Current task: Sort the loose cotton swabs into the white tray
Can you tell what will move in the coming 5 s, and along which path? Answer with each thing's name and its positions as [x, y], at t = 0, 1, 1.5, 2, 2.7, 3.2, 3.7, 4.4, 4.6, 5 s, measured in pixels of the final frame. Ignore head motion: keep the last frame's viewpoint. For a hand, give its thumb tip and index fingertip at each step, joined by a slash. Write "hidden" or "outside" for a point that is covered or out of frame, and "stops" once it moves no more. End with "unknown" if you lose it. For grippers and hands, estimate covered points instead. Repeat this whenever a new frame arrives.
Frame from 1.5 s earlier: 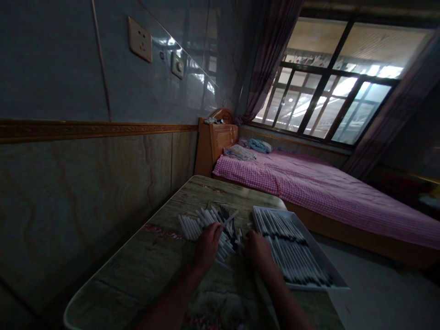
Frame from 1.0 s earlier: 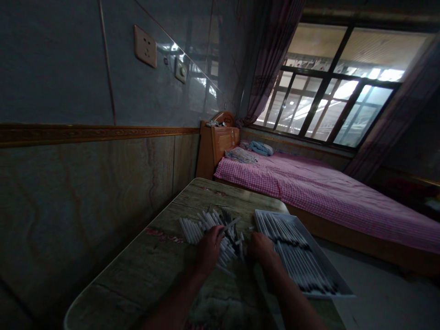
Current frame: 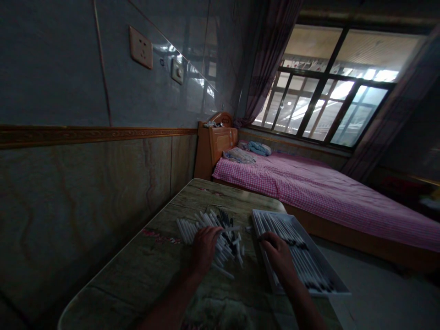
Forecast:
white pen-like stick: [225, 229] [221, 222] [221, 222] [223, 233] [232, 239] [232, 240] [233, 241] [233, 243] [232, 244] [233, 248]
left hand: [219, 234]/[223, 230] [217, 232]/[221, 230] [217, 236]/[220, 230] [221, 236]/[224, 234] [225, 243]/[229, 241] [226, 245]/[230, 242] [226, 245]/[230, 242] [227, 245]/[230, 244] [226, 245]/[229, 245] [228, 249]/[231, 249]
right hand: [263, 242]/[259, 244] [242, 255]/[236, 248] [240, 255]/[235, 250] [242, 251]/[238, 252] [248, 242]/[246, 239] [248, 243]/[245, 239] [248, 244]/[245, 241] [247, 245]/[244, 242] [247, 246]/[243, 246] [248, 249]/[242, 252]

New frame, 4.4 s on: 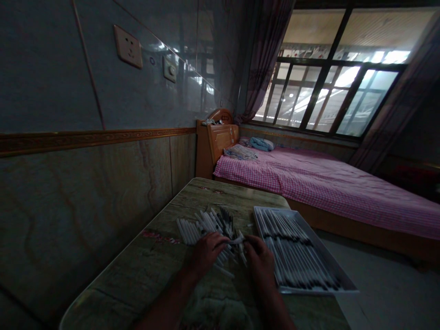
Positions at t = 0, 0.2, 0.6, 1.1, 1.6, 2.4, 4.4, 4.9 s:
white pen-like stick: [233, 241] [232, 242] [233, 246] [233, 248] [231, 241] [231, 240] [225, 242] [227, 232]
left hand: [227, 244]/[231, 242] [226, 244]/[230, 243] [228, 247]/[232, 247] [228, 247]/[230, 247] [223, 240]/[226, 238] [222, 230]/[223, 231] [205, 226]/[204, 220] [210, 228]/[209, 218]
right hand: [247, 243]/[244, 240] [247, 244]/[244, 244] [249, 247]/[243, 250] [247, 248]/[242, 255] [249, 244]/[245, 253] [245, 250]/[240, 261] [245, 245]/[238, 248] [238, 249]/[234, 246]

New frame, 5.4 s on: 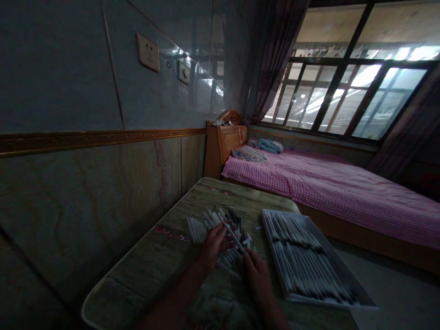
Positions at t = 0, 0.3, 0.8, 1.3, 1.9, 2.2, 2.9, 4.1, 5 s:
white pen-like stick: [233, 236] [234, 235] [234, 237] [229, 242] [230, 247] [228, 248] [307, 228] hidden hidden
thin dark pen refill: hidden hidden hidden hidden hidden hidden hidden [236, 222] [239, 239]
left hand: [229, 228]/[230, 223] [233, 233]/[233, 231] [220, 227]/[221, 226] [216, 223]/[218, 221] [220, 224]/[220, 228] [220, 223]/[219, 226] [229, 231]/[230, 229] [215, 224]/[221, 226] [218, 222]/[223, 225]
right hand: [243, 253]/[238, 254] [244, 252]/[239, 250] [243, 255]/[239, 253] [241, 259]/[236, 252] [238, 258]/[233, 257] [231, 256]/[235, 269] [312, 235]/[308, 239] [241, 232]/[241, 230] [244, 251]/[246, 258]

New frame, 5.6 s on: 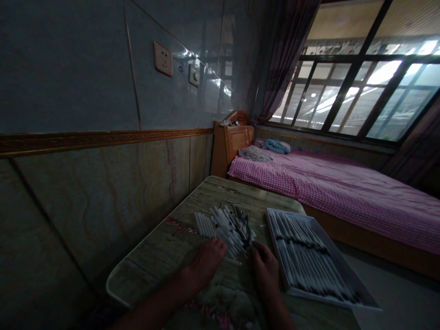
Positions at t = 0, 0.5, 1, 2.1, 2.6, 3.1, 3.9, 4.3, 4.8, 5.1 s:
translucent white pen barrel: [230, 260] [210, 223] [210, 227] [225, 234] [226, 234] [227, 237] [228, 236] [228, 237] [229, 239] [230, 240]
thin dark pen refill: [246, 237] [239, 244] [239, 247] [241, 237] [242, 238] [240, 238] [237, 239] [236, 238] hidden hidden
left hand: [217, 255]/[225, 257] [210, 222]/[209, 223] [209, 222]/[209, 224] [222, 232]/[222, 232] [224, 233]/[222, 233] [227, 236]/[224, 236] [227, 235]/[224, 235] [228, 235]/[225, 235] [229, 236]/[224, 236] [230, 240]/[225, 239]
right hand: [252, 248]/[251, 244] [244, 258]/[240, 254] [244, 260]/[239, 254] [252, 244]/[244, 244] [251, 243]/[247, 242] unknown

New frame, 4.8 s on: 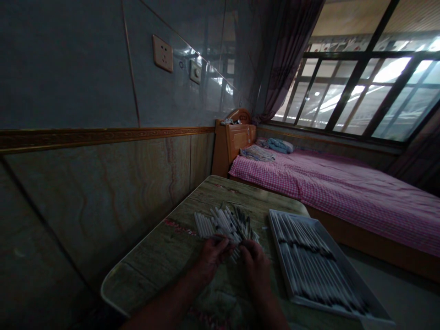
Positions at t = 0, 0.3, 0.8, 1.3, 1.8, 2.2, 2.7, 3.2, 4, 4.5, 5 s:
translucent white pen barrel: [230, 241] [231, 243] [230, 243] [231, 242] [229, 241] [231, 241] [230, 242] [219, 232] [231, 244] [235, 243] [235, 244]
left hand: [230, 239]/[224, 238] [231, 242]/[225, 241] [232, 243]/[227, 242] [232, 243]/[227, 242] [231, 242]/[226, 242] [231, 242]/[227, 242] [233, 244]/[227, 243] [222, 232]/[224, 236] [230, 248]/[234, 246] stops
right hand: [242, 247]/[241, 246] [244, 249]/[240, 255] [243, 248]/[241, 257] unknown

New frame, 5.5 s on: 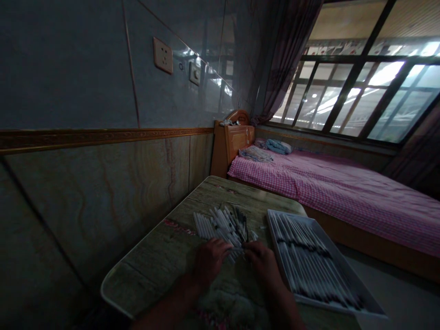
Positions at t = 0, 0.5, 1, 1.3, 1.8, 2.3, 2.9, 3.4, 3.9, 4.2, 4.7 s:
translucent white pen barrel: [233, 247] [230, 233] [229, 237] [290, 225] hidden hidden hidden hidden hidden hidden hidden
left hand: [228, 251]/[233, 249] [224, 240]/[228, 240] [227, 237]/[229, 234] [228, 238]/[226, 233] [225, 236]/[226, 233] [223, 233]/[225, 233] [225, 236]/[228, 235] [221, 228]/[222, 237] [220, 227]/[220, 236] [220, 226]/[219, 236] [213, 222]/[214, 227]
right hand: [248, 251]/[242, 249] [250, 240]/[245, 232] [234, 255]/[231, 257] [295, 238]/[292, 241] [301, 230]/[300, 230] [236, 239]/[237, 238] [240, 241]/[238, 240] [240, 234]/[239, 237] [247, 223]/[246, 222] [249, 226]/[248, 229] [243, 240]/[241, 242]

